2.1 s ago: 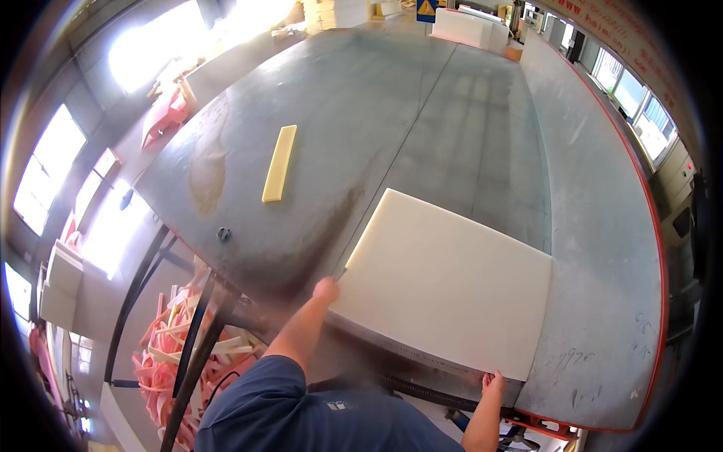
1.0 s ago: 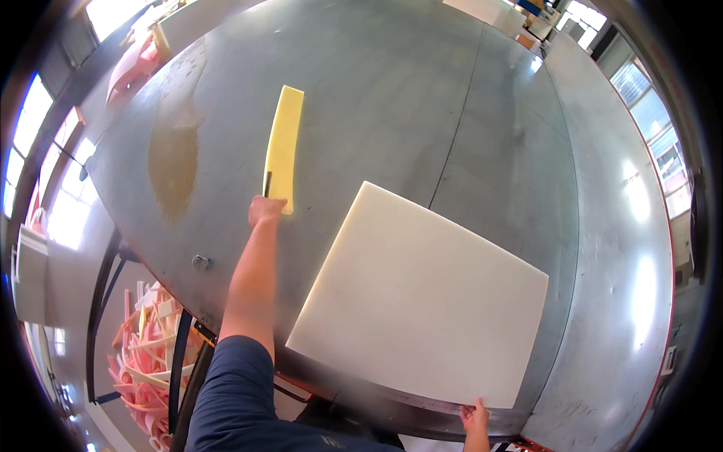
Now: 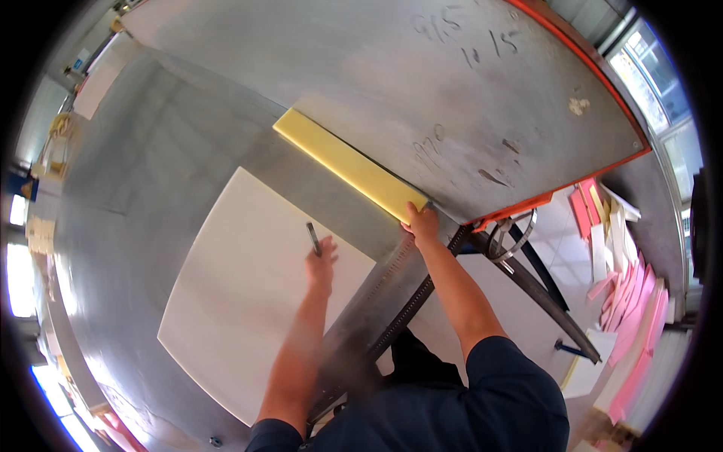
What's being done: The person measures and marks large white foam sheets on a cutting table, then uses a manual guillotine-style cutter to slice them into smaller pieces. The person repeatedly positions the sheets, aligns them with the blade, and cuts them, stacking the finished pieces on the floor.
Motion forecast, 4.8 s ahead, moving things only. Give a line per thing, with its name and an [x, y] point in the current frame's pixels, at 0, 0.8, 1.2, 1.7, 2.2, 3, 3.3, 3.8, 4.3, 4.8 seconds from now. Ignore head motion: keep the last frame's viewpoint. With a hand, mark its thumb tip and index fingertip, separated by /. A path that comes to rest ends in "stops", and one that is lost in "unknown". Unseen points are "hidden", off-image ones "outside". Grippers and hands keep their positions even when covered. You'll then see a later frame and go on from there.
white foam sheet: [251, 288] [251, 288] [251, 288] [266, 278] [278, 263] [285, 260] [283, 262] [273, 268] stops
black marker pen: [314, 238] [341, 179] [242, 320] [234, 403] [235, 392] [235, 387] [228, 391] [236, 383] [233, 364] [226, 364]
left hand: [328, 241]/[330, 238] [354, 184]/[358, 183] [248, 320]/[249, 314] [242, 399]/[244, 399] [244, 387]/[247, 389] [246, 384]/[248, 384] [239, 385]/[242, 383] [245, 383]/[248, 384] [236, 366]/[233, 365] [231, 363]/[225, 358]
right hand: [408, 204]/[409, 212] [408, 218]/[411, 226] [354, 284]/[359, 297] [367, 269]/[366, 277] [387, 247]/[387, 255] [388, 241]/[389, 246] [387, 245]/[386, 251] [368, 247]/[377, 245] [300, 340]/[291, 322] [303, 346]/[295, 326]

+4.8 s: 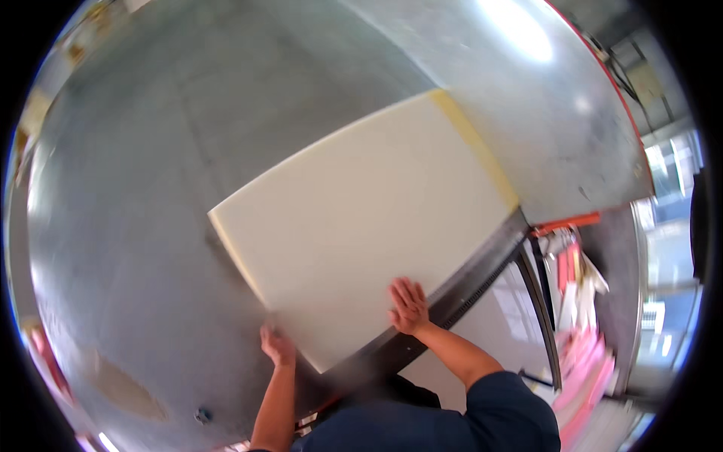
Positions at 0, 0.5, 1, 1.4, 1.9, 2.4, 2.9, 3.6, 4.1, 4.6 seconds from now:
white foam sheet: [361, 220] [362, 217] [366, 225] [364, 218] [360, 213] [355, 207] [362, 201] [368, 188] [361, 190] [364, 196]
black marker pen: [270, 324] [260, 314] [251, 303] [247, 301] [251, 306] [241, 302] [325, 395] [321, 378] [332, 381] [340, 387]
sliding metal cutting table: [226, 175] [226, 175] [224, 211] [218, 194] [208, 175] [213, 183] [226, 223] [222, 229] [220, 216] [206, 209]
left hand: [279, 323]/[271, 315] [270, 312]/[264, 315] [260, 301]/[254, 308] [256, 300]/[251, 307] [263, 303]/[256, 309] [256, 300]/[250, 305] [329, 395]/[327, 392] [329, 379]/[324, 378] [343, 384]/[336, 386] [352, 390]/[346, 393]

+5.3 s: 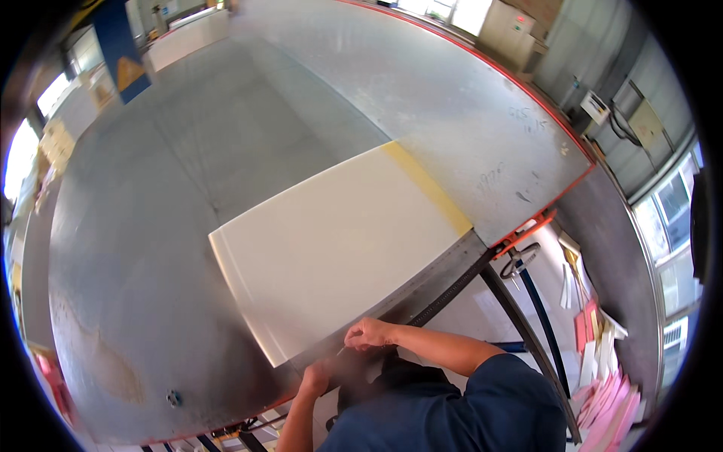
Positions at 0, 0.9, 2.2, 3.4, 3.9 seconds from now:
yellow foam strip: [429, 185] [429, 185] [429, 185] [422, 182] [409, 197]
black marker pen: [340, 353] [434, 207] [320, 306] [215, 343] [251, 327]
narrow white foam offcut: [244, 302] [244, 302] [244, 302] [217, 308] [232, 321]
left hand: [331, 361]/[331, 368] [342, 288]/[337, 300] [301, 319]/[309, 337] [225, 351]/[225, 364] [256, 331]/[261, 344]
right hand: [347, 342]/[349, 345] [434, 209]/[437, 212] [317, 298]/[321, 301] [458, 212]/[460, 216] [441, 242]/[441, 243]

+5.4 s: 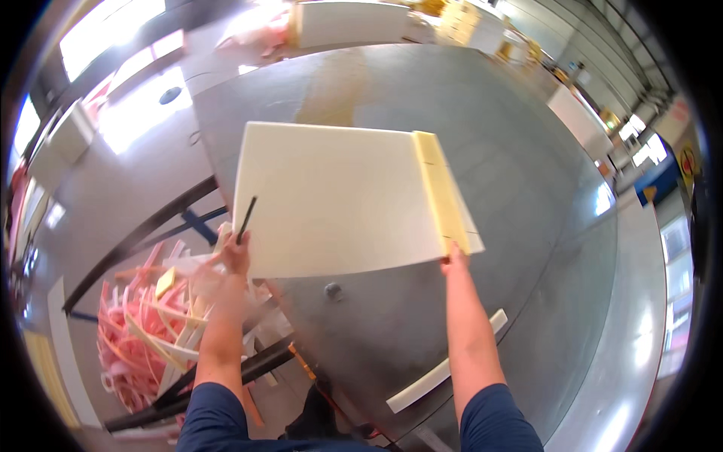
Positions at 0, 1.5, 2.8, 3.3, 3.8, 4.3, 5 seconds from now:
yellow foam strip: [441, 192] hidden [412, 181] stops
black marker pen: [245, 220] hidden hidden [524, 426] [403, 378] [448, 399] [512, 421]
narrow white foam offcut: [444, 370] [444, 370] [444, 370] [444, 370] [448, 346] [343, 369] [570, 362]
cream-white foam sheet: hidden hidden outside outside [549, 418] [514, 361] [482, 366]

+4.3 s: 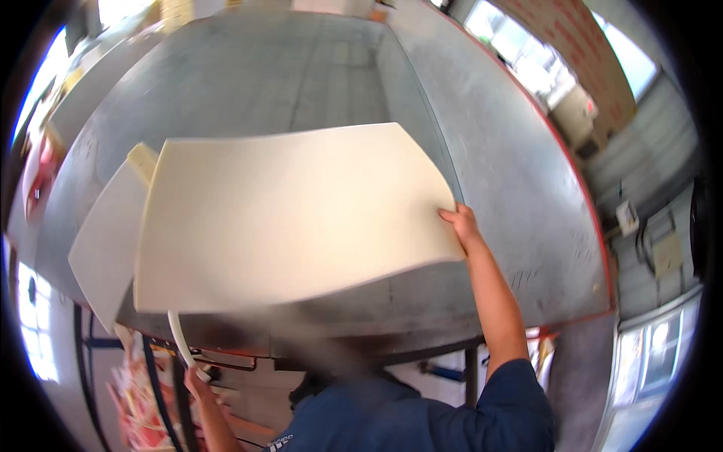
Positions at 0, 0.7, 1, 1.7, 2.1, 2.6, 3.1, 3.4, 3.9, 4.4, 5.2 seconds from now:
black marker pen: [268, 294] [337, 266] [444, 284] [428, 242] [446, 232] [457, 240] [399, 261] [243, 319] [273, 311] [296, 313] [305, 310]
narrow white foam offcut: [180, 337] [311, 167] [468, 237] [468, 254] [464, 256] [477, 259] [475, 246] stops
cream-white foam sheet: [296, 215] [317, 240] [317, 240] [317, 240] [317, 240] [317, 240] [317, 240] [318, 247] [352, 254] [367, 254] [367, 251]
left hand: [192, 364]/[194, 362] [356, 286]/[341, 273] [447, 294]/[438, 289] [433, 248]/[429, 250] [449, 242]/[446, 243] [461, 248]/[457, 249] [403, 273]/[401, 278] [255, 316]/[256, 324] [285, 316]/[283, 319] [308, 313]/[305, 321] [318, 316]/[321, 323]
right hand: [441, 210]/[436, 204] [399, 288]/[396, 275] [452, 291]/[447, 290] [462, 312]/[470, 309] [458, 311]/[452, 315] [465, 313]/[461, 315] [429, 308]/[425, 316] [403, 301]/[400, 309] [436, 309]/[433, 312] [450, 309]/[447, 313] [457, 308]/[455, 312]

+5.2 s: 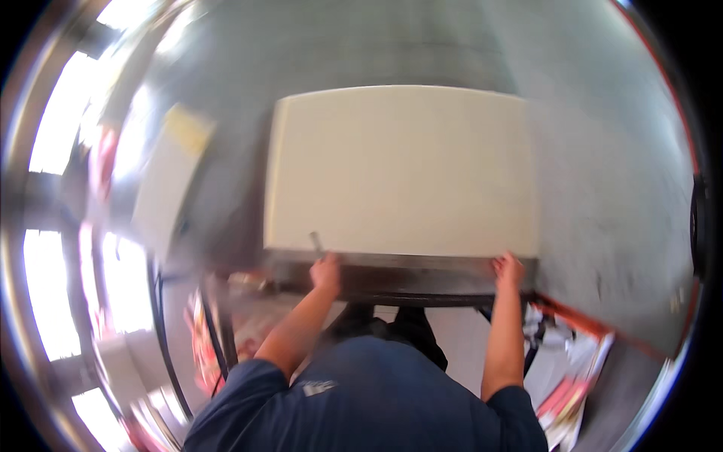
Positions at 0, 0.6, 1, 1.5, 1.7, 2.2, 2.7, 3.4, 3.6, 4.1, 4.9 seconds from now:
black marker pen: [317, 245] [276, 225] [274, 174] [273, 158] [275, 156] [280, 156] [279, 157] [265, 146] [249, 161] [265, 276] [266, 264]
sliding metal cutting table: [316, 79] [316, 79] [316, 79] [316, 79] [316, 79] [290, 85] [286, 84] [284, 94] [276, 104] [269, 125] [278, 125]
left hand: [332, 252]/[335, 259] [279, 230]/[283, 234] [276, 179]/[279, 178] [276, 164]/[277, 159] [278, 162]/[279, 157] [282, 162]/[281, 156] [281, 161]/[281, 158] [272, 151]/[275, 152] [261, 169]/[267, 170] [267, 281]/[268, 280] [270, 274]/[268, 277]
right hand: [508, 252]/[505, 256] [392, 241]/[402, 228] [360, 241]/[375, 225] [353, 246]/[371, 229] [354, 245]/[372, 228] [354, 243]/[375, 229] [357, 244]/[379, 230] [357, 240]/[376, 225] [358, 238]/[375, 224] [358, 232]/[374, 220] [352, 232]/[371, 220]

